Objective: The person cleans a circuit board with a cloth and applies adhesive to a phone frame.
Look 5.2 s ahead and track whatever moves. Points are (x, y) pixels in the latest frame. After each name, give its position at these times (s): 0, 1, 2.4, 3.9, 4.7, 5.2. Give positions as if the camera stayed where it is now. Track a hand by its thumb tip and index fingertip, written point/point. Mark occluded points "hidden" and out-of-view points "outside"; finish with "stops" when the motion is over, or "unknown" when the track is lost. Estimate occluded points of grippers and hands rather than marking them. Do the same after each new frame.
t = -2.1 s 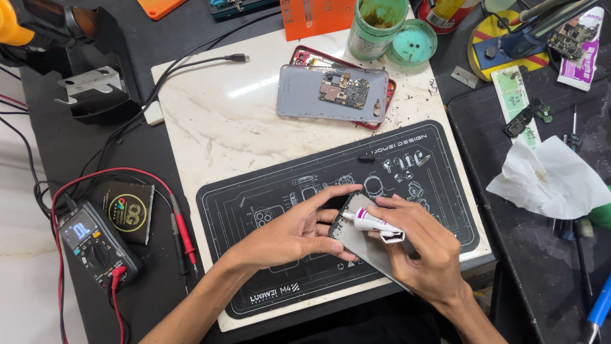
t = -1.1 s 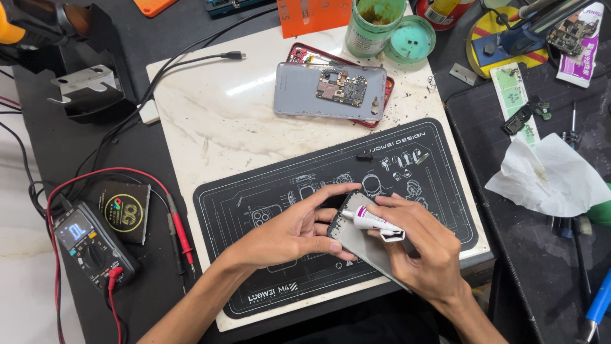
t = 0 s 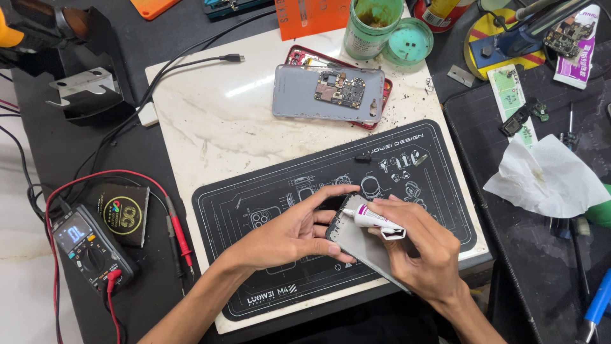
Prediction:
gray phone frame: (375, 240) (380, 226) (377, 225) (377, 227) stops
white and purple glue tube: (373, 220) (389, 206) (378, 207) stops
left hand: (341, 248)/(359, 189) (343, 253)/(346, 186) (344, 256)/(350, 190) stops
right hand: (380, 227)/(376, 205) (383, 214)/(388, 190) (372, 213)/(379, 193) (370, 217)/(375, 194) stops

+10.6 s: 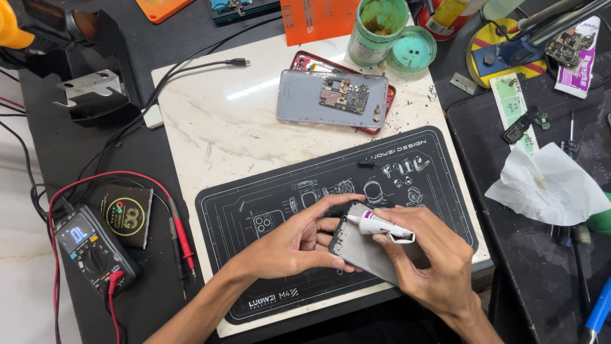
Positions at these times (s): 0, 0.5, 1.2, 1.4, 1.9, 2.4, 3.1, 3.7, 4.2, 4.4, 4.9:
gray phone frame: (379, 247) (379, 246) (379, 246) (379, 246) (378, 246) (378, 246) (378, 246) (381, 247) (338, 177) (338, 177) (294, 192)
white and purple glue tube: (381, 226) (383, 224) (384, 221) (383, 222) (381, 227) (380, 229) (378, 233) (395, 214) (404, 164) (389, 137) (327, 145)
left hand: (342, 262)/(362, 197) (343, 261)/(362, 197) (343, 262)/(361, 197) (343, 262)/(362, 198) (342, 263)/(362, 197) (343, 263)/(361, 197) (342, 262)/(361, 198) (341, 262)/(359, 195) (314, 240)/(286, 161) (295, 248)/(287, 159) (259, 156)/(330, 161)
right hand: (378, 234)/(380, 214) (377, 233)/(382, 212) (380, 232)/(384, 208) (380, 232)/(384, 207) (377, 234)/(381, 214) (376, 237)/(378, 216) (373, 244)/(378, 220) (392, 222)/(393, 199) (419, 168)/(390, 156) (405, 133)/(374, 133) (335, 147)/(322, 144)

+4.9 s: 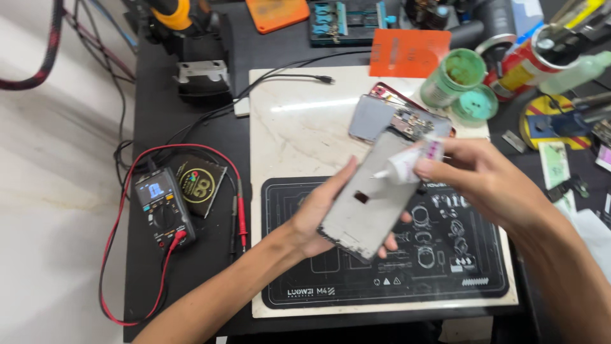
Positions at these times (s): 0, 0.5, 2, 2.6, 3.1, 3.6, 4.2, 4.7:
gray phone frame: (370, 196) (397, 204) (406, 231) (405, 230) (384, 226) (405, 206) (400, 196) (406, 204)
white and purple glue tube: (411, 163) (448, 213) (410, 254) (406, 256) (449, 184) (492, 169) (465, 182) (436, 223)
left hand: (352, 157)/(407, 178) (379, 167)/(427, 188) (396, 185)/(433, 181) (394, 185)/(430, 181) (380, 165)/(410, 177) (395, 164)/(414, 169) (390, 160)/(431, 184) (398, 158)/(431, 178)
right hand: (422, 166)/(402, 162) (443, 232)/(442, 192) (399, 258)/(406, 231) (396, 259)/(403, 230) (440, 202)/(461, 167) (477, 192)/(504, 150) (460, 197)/(462, 166) (431, 235)/(435, 204)

